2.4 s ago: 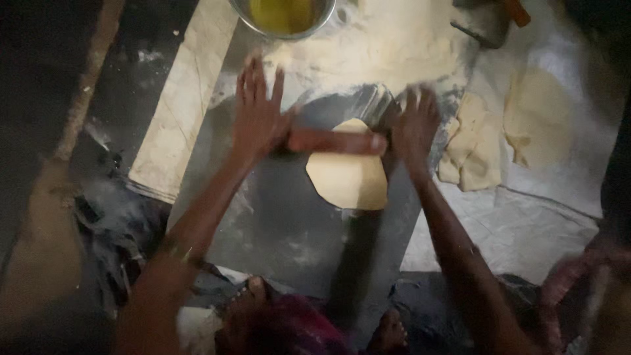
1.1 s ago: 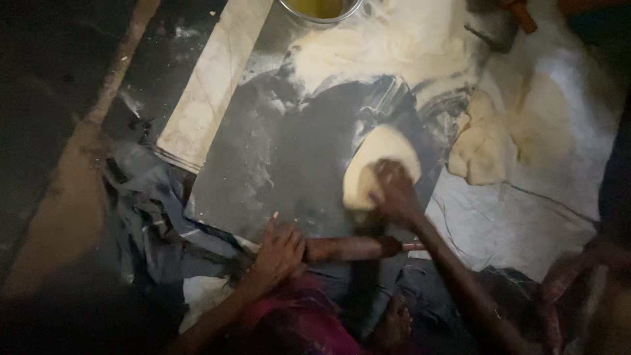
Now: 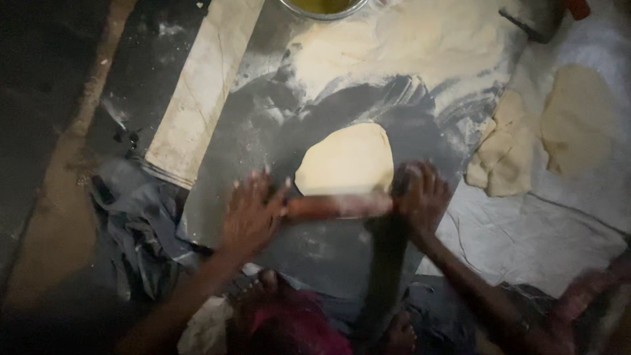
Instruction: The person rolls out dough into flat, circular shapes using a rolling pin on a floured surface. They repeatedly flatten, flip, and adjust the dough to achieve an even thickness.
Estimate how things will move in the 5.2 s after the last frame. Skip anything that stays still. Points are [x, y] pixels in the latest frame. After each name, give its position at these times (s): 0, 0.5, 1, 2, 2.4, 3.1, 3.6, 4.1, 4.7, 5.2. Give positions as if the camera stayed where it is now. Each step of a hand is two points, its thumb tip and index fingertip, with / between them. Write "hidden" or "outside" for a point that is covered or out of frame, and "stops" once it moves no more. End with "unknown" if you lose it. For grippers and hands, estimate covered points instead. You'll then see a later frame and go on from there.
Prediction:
dark reddish wooden rolling pin: [338, 206] [359, 186] [345, 140] [342, 235] [341, 256] [331, 225] [312, 143] [315, 109] [360, 136] [333, 170]
left hand: [287, 202]/[290, 170] [315, 181]/[298, 143] [284, 116]/[269, 82] [291, 255]/[294, 234] [293, 266]/[291, 252] [287, 257]/[278, 224] [241, 112]/[228, 76] [252, 59]/[227, 18] [321, 105]/[325, 66] [269, 152]/[254, 121]
right hand: [398, 179]/[411, 160] [427, 150]/[433, 134] [412, 102]/[416, 79] [399, 190]/[414, 173] [404, 186]/[395, 177] [376, 201]/[368, 185] [377, 97]/[387, 76] [379, 61]/[406, 32] [436, 128]/[457, 107] [401, 141]/[404, 118]

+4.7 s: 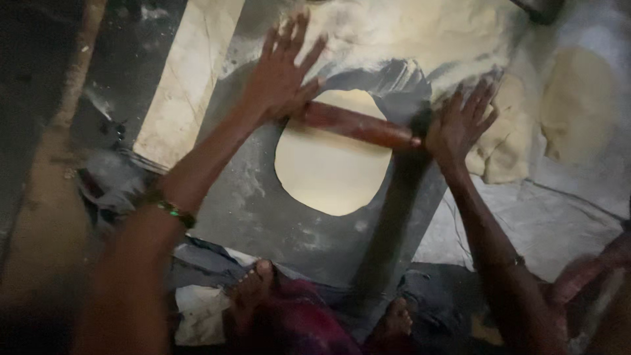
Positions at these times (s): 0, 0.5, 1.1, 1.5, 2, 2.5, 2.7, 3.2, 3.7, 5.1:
dark reddish wooden rolling pin: [357, 125] [329, 160] [307, 161] [306, 215] [334, 87] [335, 212] [337, 234] [338, 235] [339, 230] [339, 238]
round flat dough sheet: [333, 154] [333, 154] [333, 154] [333, 154] [333, 154] [333, 154] [340, 171] [338, 160] [333, 163] [345, 134]
left hand: [316, 93]/[320, 51] [262, 142]/[246, 109] [236, 161]/[219, 129] [249, 237]/[236, 209] [281, 39]/outside [277, 241]/[271, 216] [273, 253]/[275, 229] [307, 257]/[302, 204] [340, 169]/[332, 126] [289, 247]/[285, 222]
right hand: [436, 117]/[457, 96] [399, 131]/[403, 107] [369, 131]/[377, 104] [362, 194]/[378, 177] [422, 60]/[436, 27] [401, 177]/[406, 159] [390, 170]/[385, 156] [423, 123]/[427, 120] [345, 160]/[352, 146] [350, 184]/[366, 147]

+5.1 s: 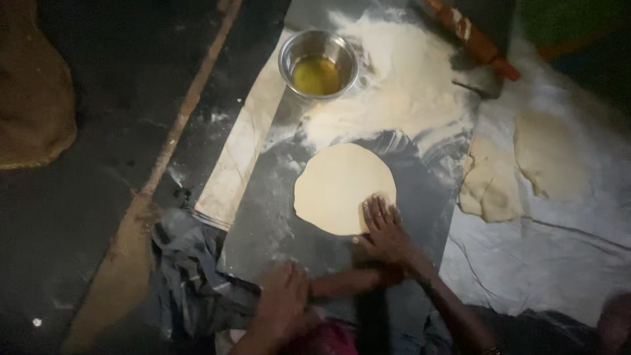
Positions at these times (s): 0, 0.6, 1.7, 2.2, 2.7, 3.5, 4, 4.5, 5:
dark reddish wooden rolling pin: [353, 282] [302, 200] [326, 168] [358, 167] [352, 259] [342, 289] [348, 264] [321, 238] [310, 216]
round flat dough sheet: [345, 189] [333, 180] [333, 180] [333, 180] [333, 180] [334, 202] [374, 193] [349, 208] [349, 208]
left hand: [310, 302]/[306, 276] [267, 205]/[251, 179] [284, 155]/[263, 131] [331, 144]/[322, 114] [300, 279]/[310, 258] [366, 213]/[356, 179] [313, 288]/[318, 251] [283, 256]/[283, 233] [272, 230]/[251, 201]
right hand: [357, 234]/[365, 202] [345, 188]/[350, 162] [374, 150]/[385, 131] [418, 155]/[430, 137] [394, 213]/[401, 198] [347, 198]/[353, 187] [341, 219]/[342, 190] [356, 222]/[360, 201] [344, 217]/[352, 190]

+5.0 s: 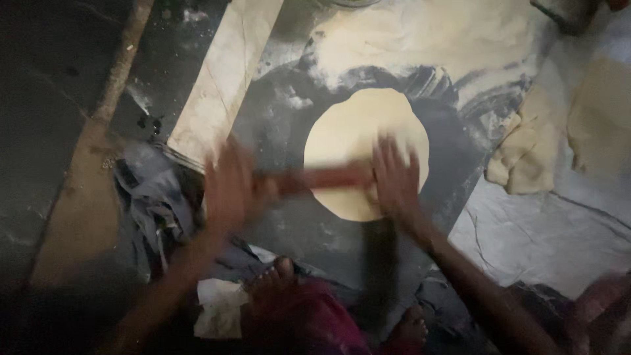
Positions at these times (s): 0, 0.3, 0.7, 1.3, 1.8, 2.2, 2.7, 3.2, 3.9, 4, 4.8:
dark reddish wooden rolling pin: [325, 179] [329, 131] [334, 197] [405, 147] [403, 138] [373, 243] [382, 288] [382, 288] [346, 227] [334, 181] [353, 191]
round flat dough sheet: [366, 154] [366, 154] [366, 154] [366, 154] [366, 154] [366, 154] [374, 160] [399, 214] [409, 167] stops
left hand: [273, 183]/[247, 142] [278, 111]/[252, 72] [282, 211]/[267, 170] [364, 110]/[364, 59] [354, 99]/[344, 51] [304, 245]/[309, 215] [351, 208]/[344, 159] [424, 235]/[422, 180] [295, 223]/[302, 203] [288, 180]/[284, 134] [284, 186]/[278, 167]
right hand: [362, 173]/[378, 140] [386, 103]/[409, 70] [381, 201]/[393, 170] [471, 141]/[489, 122] [457, 111]/[475, 91] [404, 243]/[426, 210] [404, 167]/[409, 164] [382, 211]/[401, 176] [361, 206]/[368, 171] [373, 167]/[394, 134] [398, 186]/[413, 157]

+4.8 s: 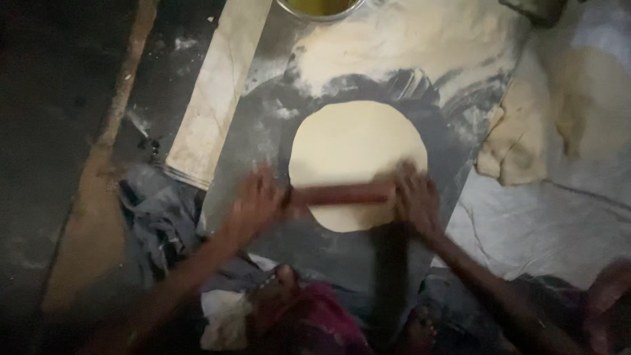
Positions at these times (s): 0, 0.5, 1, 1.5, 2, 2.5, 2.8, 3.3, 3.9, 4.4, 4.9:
dark reddish wooden rolling pin: [343, 194] [360, 184] [363, 240] [360, 266] [361, 264] [360, 261] [360, 261] [360, 261] [358, 258] [327, 139] [325, 232]
round flat dough sheet: [358, 165] [358, 165] [358, 165] [360, 192] [360, 185] [359, 166] [331, 172] [383, 219] [389, 149] [363, 161] [363, 161]
left hand: [281, 196]/[275, 178] [296, 188]/[294, 158] [305, 257]/[307, 226] [302, 265]/[307, 248] [319, 276]/[315, 239] [299, 173]/[322, 162] [286, 169]/[313, 157] [398, 278]/[385, 231] [309, 261]/[318, 236] [279, 120]/[260, 82] [272, 240]/[269, 221]
right hand: [390, 189]/[402, 160] [416, 178]/[429, 154] [429, 232]/[434, 207] [403, 168]/[399, 164] [395, 179]/[393, 174] [422, 149]/[427, 146] [338, 216]/[333, 199] [381, 195]/[396, 167] [345, 187]/[345, 150] [370, 99]/[386, 79] [372, 243]/[383, 209]

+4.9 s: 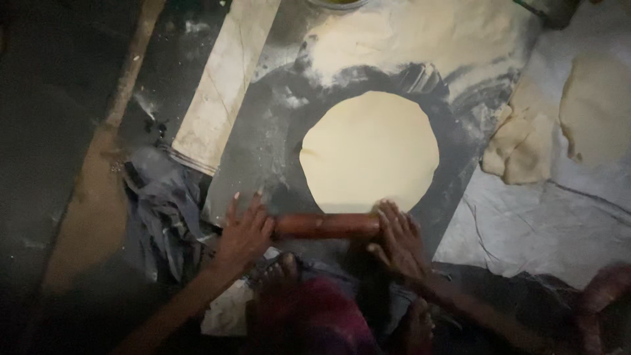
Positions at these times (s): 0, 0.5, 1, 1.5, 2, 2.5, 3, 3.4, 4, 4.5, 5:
dark reddish wooden rolling pin: [326, 226] [343, 105] [377, 160] [391, 198] [402, 215] [400, 88] [395, 77] [382, 82] [363, 233] [389, 268] [353, 253]
round flat dough sheet: [370, 156] [370, 156] [370, 156] [370, 156] [370, 156] [370, 156] [370, 156] [370, 156] [368, 159] [283, 182] [509, 137]
left hand: [270, 230]/[267, 211] [295, 62]/[263, 16] [325, 144]/[328, 109] [347, 207]/[343, 166] [352, 220]/[347, 188] [357, 108]/[338, 68] [347, 100]/[328, 63] [332, 77]/[315, 38] [301, 232]/[301, 214] [308, 192]/[297, 169] [322, 256]/[315, 220]
right hand: [371, 237]/[385, 204] [415, 64]/[437, 41] [448, 143]/[467, 120] [464, 168]/[474, 158] [462, 205]/[475, 185] [479, 61]/[487, 42] [475, 49]/[482, 33] [455, 54]/[461, 38] [439, 159]/[444, 157] [332, 203]/[332, 181] [454, 179]/[457, 170]

